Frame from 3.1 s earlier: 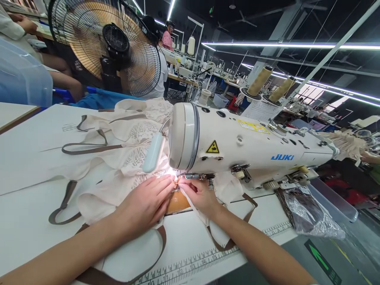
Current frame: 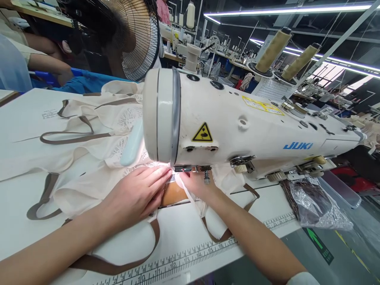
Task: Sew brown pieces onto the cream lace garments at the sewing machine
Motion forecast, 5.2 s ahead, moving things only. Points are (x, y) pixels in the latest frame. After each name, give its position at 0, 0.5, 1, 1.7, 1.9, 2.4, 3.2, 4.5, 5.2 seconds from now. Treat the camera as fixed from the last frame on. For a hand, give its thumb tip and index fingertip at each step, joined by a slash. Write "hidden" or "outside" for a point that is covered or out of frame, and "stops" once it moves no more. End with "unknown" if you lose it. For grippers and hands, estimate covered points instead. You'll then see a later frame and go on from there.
left hand: (164, 187)/(173, 176) (159, 183)/(172, 176) stops
right hand: (181, 169)/(176, 171) (182, 167)/(181, 170) (181, 166)/(178, 167) (180, 172)/(176, 169) (184, 176)/(182, 167) (187, 176)/(180, 166) (185, 176)/(184, 178) (180, 172)/(178, 170) unknown

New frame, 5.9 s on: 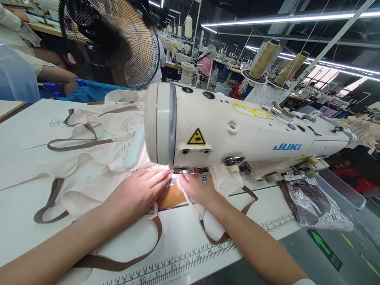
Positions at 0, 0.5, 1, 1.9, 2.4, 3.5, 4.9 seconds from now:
cream lace bra with brown straps: (114, 179) (114, 179) (114, 179) (116, 179) (115, 178) (117, 181) (116, 168)
left hand: (158, 185)/(171, 179) (156, 185)/(170, 178) (157, 186)/(172, 179) (158, 185)/(172, 180) (157, 185)/(171, 179) (158, 187)/(168, 179) (83, 196)/(111, 179)

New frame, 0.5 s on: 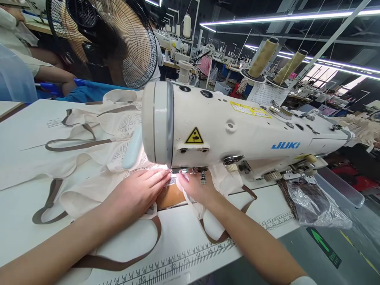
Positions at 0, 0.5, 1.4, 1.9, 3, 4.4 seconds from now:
cream lace bra with brown straps: (113, 179) (113, 179) (115, 179) (113, 178) (116, 181) (114, 168)
left hand: (155, 185)/(170, 178) (156, 186)/(171, 179) (158, 185)/(171, 179) (156, 185)/(171, 179) (157, 187)/(168, 179) (81, 197)/(109, 179)

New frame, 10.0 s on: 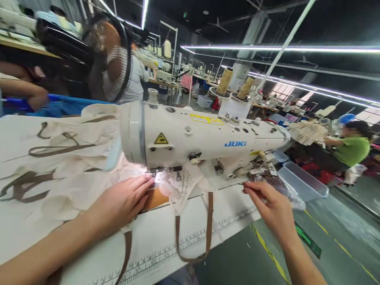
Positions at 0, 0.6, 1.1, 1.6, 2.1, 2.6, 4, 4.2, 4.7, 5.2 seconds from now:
cream lace bra with brown straps: (107, 184) (95, 186) (94, 184) (94, 186) (93, 186) (93, 187) (91, 188) stops
small brown fabric piece: (245, 186) (148, 176) (151, 176) (156, 180) (155, 179) (157, 179) hidden hidden hidden hidden
left hand: (142, 195)/(154, 185) (137, 193)/(149, 184) (135, 191)/(148, 183) (136, 193)/(150, 184) (137, 193)/(148, 185) (136, 193)/(150, 185) (140, 193)/(151, 182) stops
right hand: (246, 187)/(241, 185) (152, 182)/(153, 186) (158, 179)/(156, 182) (161, 181)/(159, 182) (157, 180)/(157, 179) (160, 177)/(161, 175) (160, 175)/(157, 174) (161, 176)/(157, 172) (161, 177)/(157, 177) (160, 177)/(157, 176)

